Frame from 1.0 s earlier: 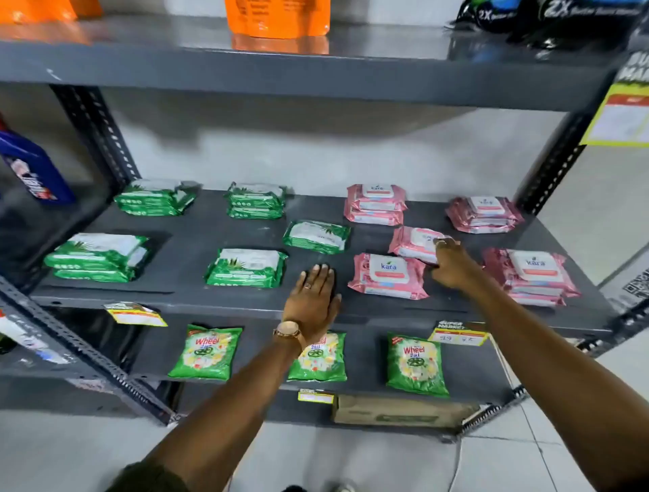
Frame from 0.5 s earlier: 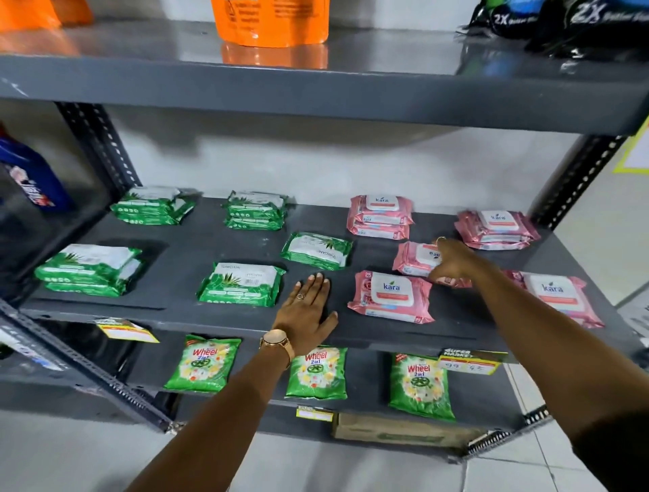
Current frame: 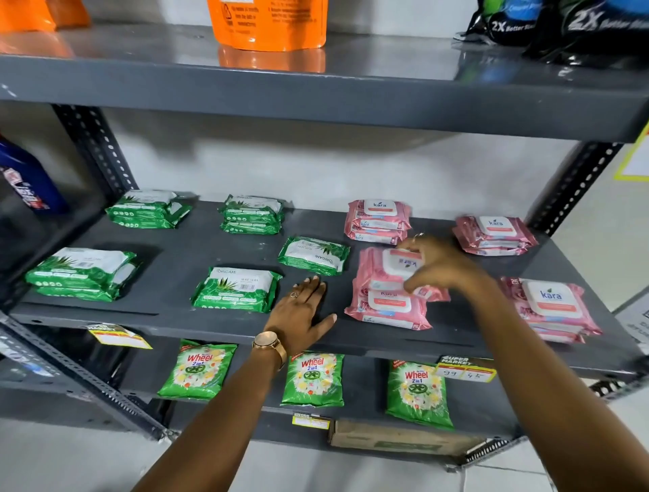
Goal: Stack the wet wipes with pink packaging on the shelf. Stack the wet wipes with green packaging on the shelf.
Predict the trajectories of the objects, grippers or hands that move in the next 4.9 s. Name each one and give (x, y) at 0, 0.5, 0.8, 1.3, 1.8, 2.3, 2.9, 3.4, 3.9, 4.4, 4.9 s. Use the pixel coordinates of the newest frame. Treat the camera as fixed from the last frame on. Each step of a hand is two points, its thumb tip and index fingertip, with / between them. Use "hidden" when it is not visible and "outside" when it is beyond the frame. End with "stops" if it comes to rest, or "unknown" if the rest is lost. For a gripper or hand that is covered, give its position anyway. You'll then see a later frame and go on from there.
pink wet wipes pack: (402, 272) (393, 286) (394, 282) (391, 291) (391, 285) stops
green wet wipes pack: (314, 255) (314, 255) (314, 255) (314, 255) (314, 255) (314, 255) (308, 253) (243, 270) (235, 278) (235, 273) (229, 278)
left hand: (335, 315)/(322, 280) (334, 314)/(322, 280) (333, 313)/(322, 279) (333, 314)/(322, 279) (333, 313)/(322, 279) (324, 313)/(315, 277) (177, 282)/(182, 265) stops
right hand: (407, 296)/(399, 256) (389, 302)/(387, 263) (377, 263)/(420, 269) (411, 301)/(373, 262) (373, 304)/(387, 255) (365, 283)/(382, 238) (306, 278)/(316, 257) (240, 293)/(245, 251) (224, 295)/(230, 258) (248, 251)/(223, 230) (236, 290)/(225, 253)

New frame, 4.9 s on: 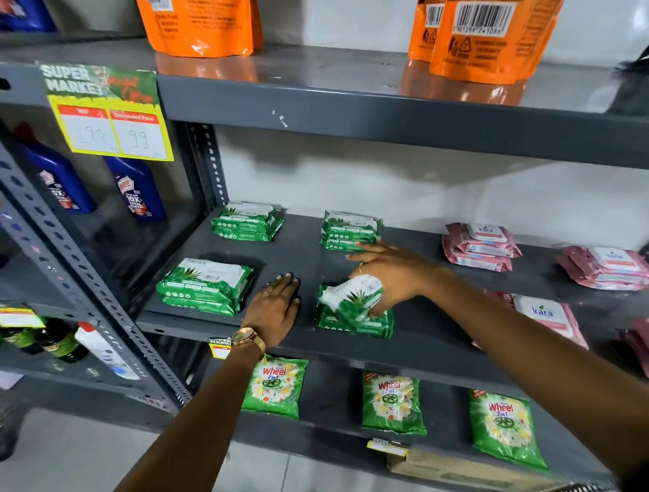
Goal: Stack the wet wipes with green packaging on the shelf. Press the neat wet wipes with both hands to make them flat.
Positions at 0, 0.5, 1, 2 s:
left hand: (298, 298)/(295, 280) (297, 298)/(295, 279) (317, 262)/(320, 246) (398, 308)/(374, 273)
right hand: (369, 314)/(347, 274) (345, 311)/(356, 270) (391, 283)/(412, 248) (517, 313)/(529, 287)

